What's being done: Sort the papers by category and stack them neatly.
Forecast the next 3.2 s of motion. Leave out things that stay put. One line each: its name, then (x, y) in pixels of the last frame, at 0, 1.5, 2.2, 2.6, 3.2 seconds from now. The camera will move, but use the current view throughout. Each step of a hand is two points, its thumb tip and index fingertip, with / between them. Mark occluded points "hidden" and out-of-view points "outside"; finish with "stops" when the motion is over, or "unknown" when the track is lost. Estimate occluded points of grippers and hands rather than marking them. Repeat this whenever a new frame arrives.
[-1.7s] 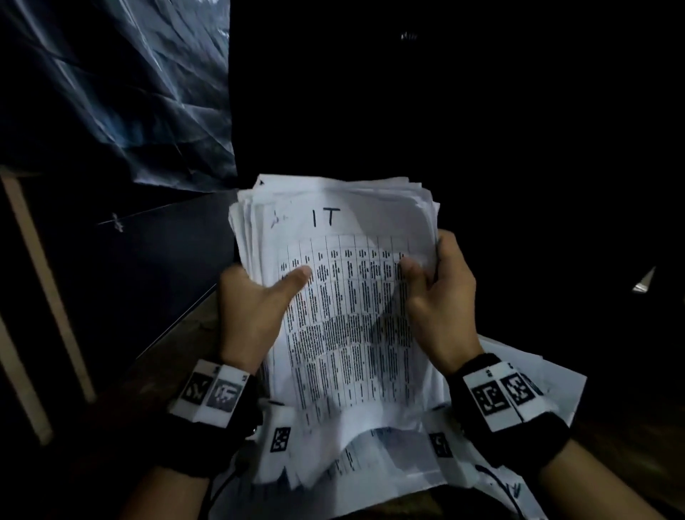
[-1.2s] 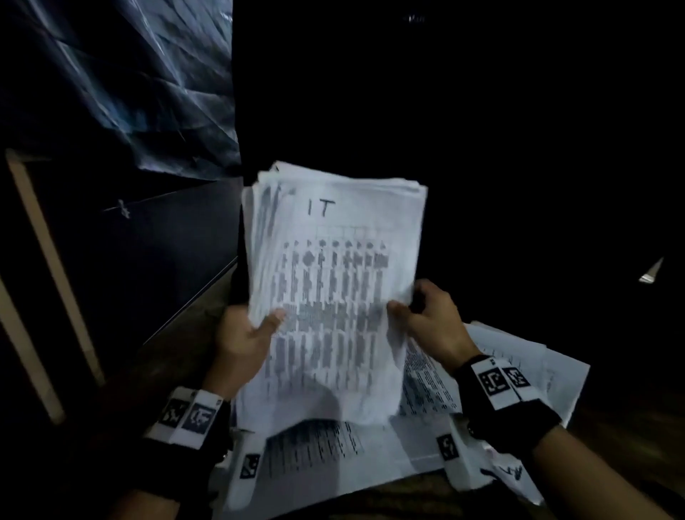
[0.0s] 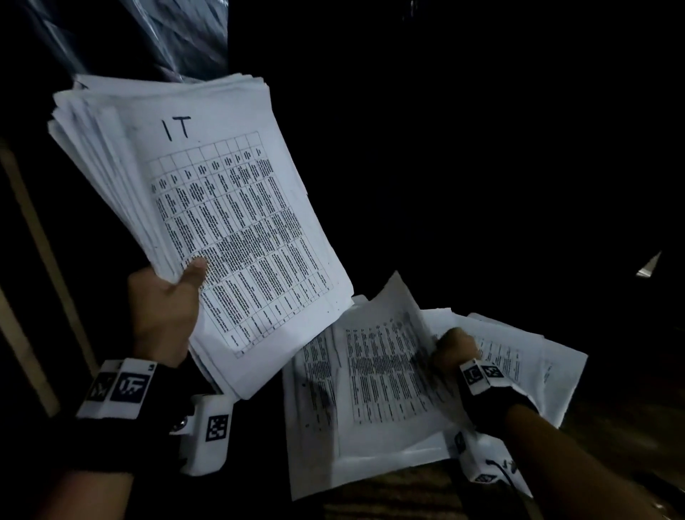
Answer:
thick stack of printed papers: (219, 231) (308, 306) (343, 287) (348, 306) (309, 296)
few printed table sheets: (385, 370) (414, 309) hidden hidden hidden
left hand: (205, 249)/(189, 250) (267, 320)/(281, 306) (302, 285)/(231, 231) (306, 300)/(291, 275) (271, 284)/(265, 275)
right hand: (428, 353)/(440, 353) (419, 301)/(415, 295) (411, 286)/(423, 291) (399, 289)/(421, 261) (409, 331)/(415, 309)

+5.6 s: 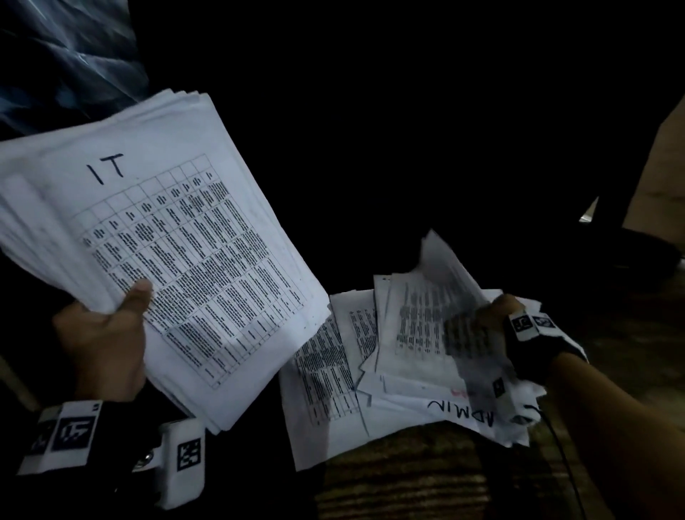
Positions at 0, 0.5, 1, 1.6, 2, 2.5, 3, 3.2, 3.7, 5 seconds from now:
thick stack of printed papers: (177, 257) (224, 277) (347, 312) (324, 294) (315, 299) (315, 295) (243, 262) (242, 265) (205, 273) (195, 291)
bunch of loose printed sheets: (439, 327) (441, 303) (376, 134) (342, 77) hidden hidden hidden hidden hidden hidden
printed sheets marked ADMIN: hidden hidden hidden (504, 319) (504, 319) (504, 319) (451, 346) (451, 344) (435, 313) (401, 361)
left hand: (131, 268)/(126, 282) (192, 283)/(183, 282) (295, 288)/(283, 268) (275, 285)/(245, 252) (285, 294)/(244, 265) (283, 308)/(260, 272) (209, 285)/(195, 310) (207, 287)/(194, 310) (181, 291)/(167, 294) (168, 305)/(155, 328)
right hand: (474, 316)/(481, 321) (484, 286)/(483, 276) (412, 249)/(411, 237) (386, 263)/(395, 251) (364, 271)/(394, 235) (364, 260)/(393, 219) (470, 328)/(480, 319) (497, 323)/(507, 313) (471, 308)/(478, 308) (433, 318)/(438, 308)

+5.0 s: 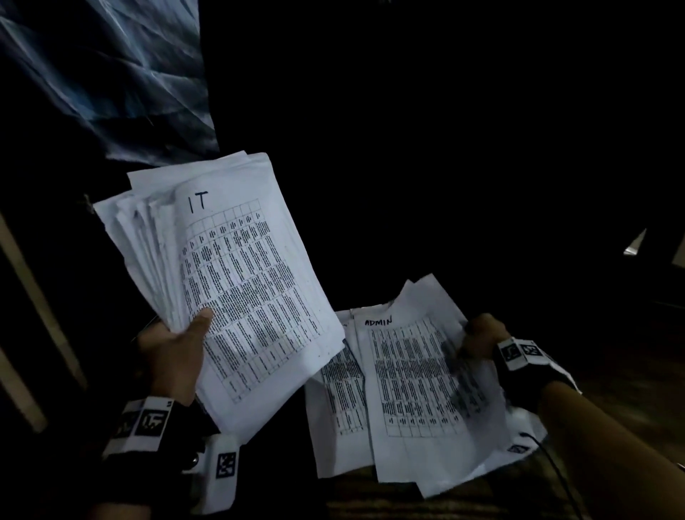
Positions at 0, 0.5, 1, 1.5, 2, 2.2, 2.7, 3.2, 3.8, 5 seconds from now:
thick stack of printed papers: (238, 292) (229, 303) (216, 308) (210, 249) (352, 352) (350, 333) (352, 303) (354, 297) (347, 294) (338, 343)
printed sheets marked ADMIN: (426, 381) (391, 324) (364, 372) (358, 286) hidden hidden hidden hidden hidden hidden
left hand: (214, 302)/(199, 323) (204, 311)/(193, 324) (194, 315)/(184, 324) (238, 308)/(241, 301) (284, 322)/(303, 333) (318, 308)/(295, 298) (323, 299)/(286, 262) (334, 289)/(291, 269) (306, 260)/(284, 237) (256, 286)/(253, 273)
right hand: (462, 340)/(467, 331) (422, 306)/(419, 305) (397, 326)/(399, 321) (405, 257)/(410, 248) (406, 324)/(411, 331) (409, 309)/(413, 310) (407, 264)/(449, 223) (414, 242)/(424, 219) (406, 250)/(414, 234) (394, 309)/(411, 288)

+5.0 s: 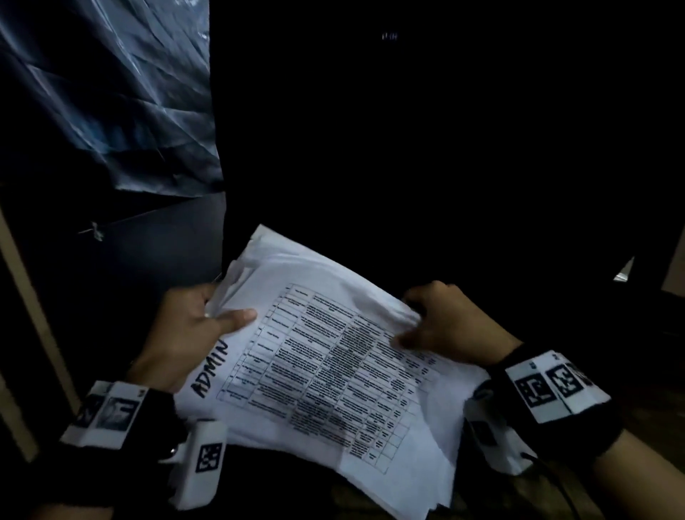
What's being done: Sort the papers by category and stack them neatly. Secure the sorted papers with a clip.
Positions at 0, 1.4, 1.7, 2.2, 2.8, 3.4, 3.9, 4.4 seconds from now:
thick stack of printed papers: (332, 370) (355, 339) (355, 359) (356, 363) (331, 318) (358, 342) (350, 301) (345, 333)
left hand: (254, 313)/(251, 301) (279, 330)/(268, 320) (286, 364)/(280, 353) (283, 367)/(274, 359) (314, 347)/(327, 354) (316, 341)/(303, 305) (319, 283)/(294, 254) (309, 296)/(289, 274)
right hand: (386, 337)/(402, 316) (449, 332)/(449, 315) (437, 345)/(434, 325) (432, 359)/(431, 344) (406, 354)/(411, 340) (409, 313)/(424, 266) (402, 268)/(418, 237) (435, 245)/(484, 191)

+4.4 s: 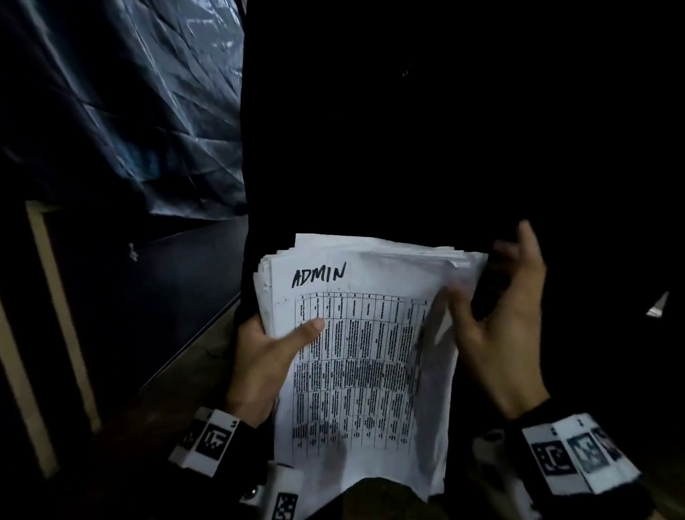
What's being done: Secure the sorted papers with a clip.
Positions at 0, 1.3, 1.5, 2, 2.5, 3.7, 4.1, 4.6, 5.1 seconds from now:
thick stack of printed papers: (361, 365) (355, 362) (363, 350) (358, 373) (363, 366) (368, 362) (373, 351) (397, 364) (382, 377)
black binder clip: outside outside outside outside outside outside outside outside (490, 399)
left hand: (327, 326)/(307, 302) (323, 313)/(308, 294) (332, 294)/(312, 274) (319, 329)/(302, 305) (334, 319)/(315, 294) (336, 348)/(323, 353) (347, 345)/(332, 330) (372, 355)/(360, 353) (347, 364)/(339, 357)
right hand: (454, 281)/(504, 228) (426, 314)/(425, 293) (411, 299)/(415, 297) (412, 312)/(419, 296) (425, 271)/(440, 220) (409, 351)/(422, 320) (611, 466)/(620, 457) outside (519, 416)/(504, 419)

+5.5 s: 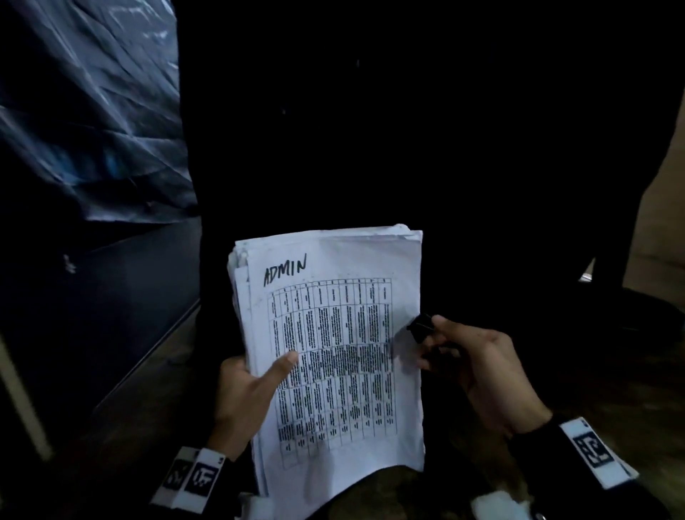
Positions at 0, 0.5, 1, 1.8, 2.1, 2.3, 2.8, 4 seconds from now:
thick stack of printed papers: (332, 362) (328, 361) (333, 368) (335, 353) (337, 352) (335, 354) (348, 355) (350, 349)
black binder clip: (422, 328) (385, 325) (365, 337) (356, 331) (359, 336) (358, 334) (376, 343) (334, 242)
left hand: (301, 351)/(286, 349) (289, 363)/(281, 342) (299, 354)/(277, 335) (299, 324)/(283, 337) (308, 330)/(285, 336) (307, 338)/(285, 341) (307, 270)/(286, 261) (321, 263)/(296, 269)
right hand: (432, 321)/(428, 343) (394, 341)/(397, 343) (368, 351)/(371, 354) (360, 344)/(361, 346) (362, 349)/(362, 352) (360, 348)/(360, 351) (378, 356)/(380, 362) (380, 240)/(337, 225)

